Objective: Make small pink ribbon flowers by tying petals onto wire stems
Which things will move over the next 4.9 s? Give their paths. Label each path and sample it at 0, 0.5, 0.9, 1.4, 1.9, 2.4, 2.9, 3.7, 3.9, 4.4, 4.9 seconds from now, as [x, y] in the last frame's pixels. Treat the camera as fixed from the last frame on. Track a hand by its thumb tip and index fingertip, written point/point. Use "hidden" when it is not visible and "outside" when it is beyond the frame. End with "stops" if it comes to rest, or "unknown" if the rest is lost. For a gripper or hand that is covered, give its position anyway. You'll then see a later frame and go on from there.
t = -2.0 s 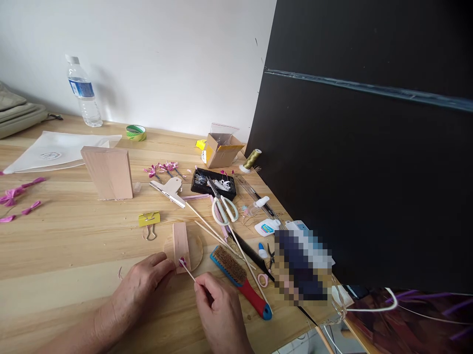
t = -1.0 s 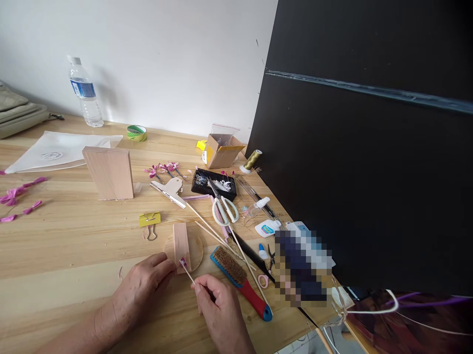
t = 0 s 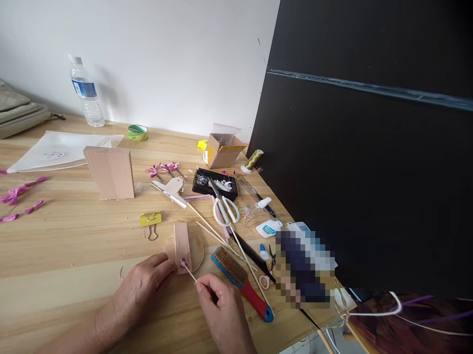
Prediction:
left hand: [170, 268]/[174, 281] [170, 268]/[173, 282] [170, 269]/[174, 282] [170, 268]/[173, 283] [171, 268]/[175, 281] [170, 267]/[173, 282] [171, 264]/[175, 276] [165, 261]/[172, 269] [166, 261]/[172, 268] [170, 262]/[176, 273] [169, 263]/[172, 275]
right hand: [202, 281]/[198, 299] [202, 283]/[197, 300] [208, 283]/[197, 298] [207, 285]/[195, 296] [209, 283]/[198, 297] [209, 286]/[197, 298] [213, 288]/[202, 301] [209, 288]/[200, 301] [210, 283]/[201, 298] [215, 293]/[206, 309] [208, 289]/[201, 305]

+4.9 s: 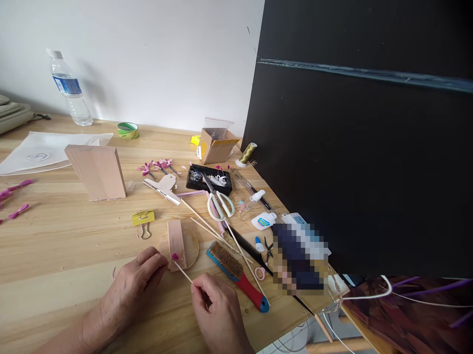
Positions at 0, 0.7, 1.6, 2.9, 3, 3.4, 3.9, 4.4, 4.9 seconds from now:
pink ribbon petal on wire stem: [174, 257] [161, 242] [157, 238] [172, 207] [174, 205] [211, 184] [218, 171] stops
left hand: [162, 262]/[166, 273] [152, 254]/[149, 267] [150, 252]/[148, 253] unknown
right hand: [202, 284]/[195, 301] [202, 281]/[192, 295] [195, 284]/[194, 281] unknown

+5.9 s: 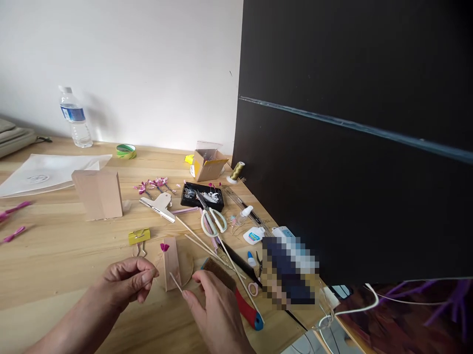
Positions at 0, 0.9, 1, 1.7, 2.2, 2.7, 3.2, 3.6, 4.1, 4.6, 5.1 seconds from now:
pink ribbon petal on wire stem: [164, 248] [172, 274] [171, 274] [172, 276] [172, 276] [172, 278] [171, 280] [171, 280] [172, 280] [173, 286] [161, 271]
short thin wooden stick: [177, 283] [187, 283] [184, 283] [182, 283] [183, 284] [182, 284] [181, 283] [182, 280] [179, 286] [182, 278] [180, 282]
left hand: [159, 268]/[150, 286] [169, 293]/[160, 307] [169, 293]/[162, 307] [170, 295]/[163, 308] [170, 296]/[162, 309] [169, 301]/[159, 314] [169, 301]/[158, 315] [169, 301]/[157, 316] [169, 300]/[158, 316] [169, 310]/[153, 330] [153, 294]/[141, 320]
right hand: [191, 293]/[188, 286] [201, 288]/[192, 302] [200, 287]/[191, 304] [197, 283]/[192, 304] [200, 284]/[195, 304] [198, 285]/[193, 306] [197, 285]/[191, 303] [198, 284]/[190, 300] [196, 288]/[188, 309] [198, 281]/[188, 297] [189, 292]/[184, 311]

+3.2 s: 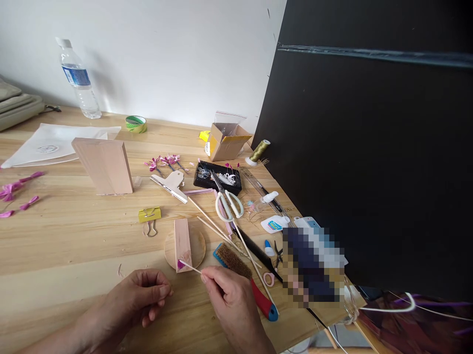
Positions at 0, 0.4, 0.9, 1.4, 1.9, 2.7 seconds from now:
pink ribbon petal on wire stem: [180, 265] [181, 265] [181, 265] [183, 273] [169, 256] [169, 250]
left hand: [178, 287]/[166, 298] [178, 287]/[165, 299] [178, 286]/[166, 299] [177, 299]/[160, 315] [160, 282]/[148, 304] [159, 274]/[152, 292]
right hand: [209, 272]/[201, 288] [210, 271]/[200, 285] [207, 274]/[198, 294] [210, 268]/[198, 282] [199, 277]/[194, 294] [197, 275]/[194, 281]

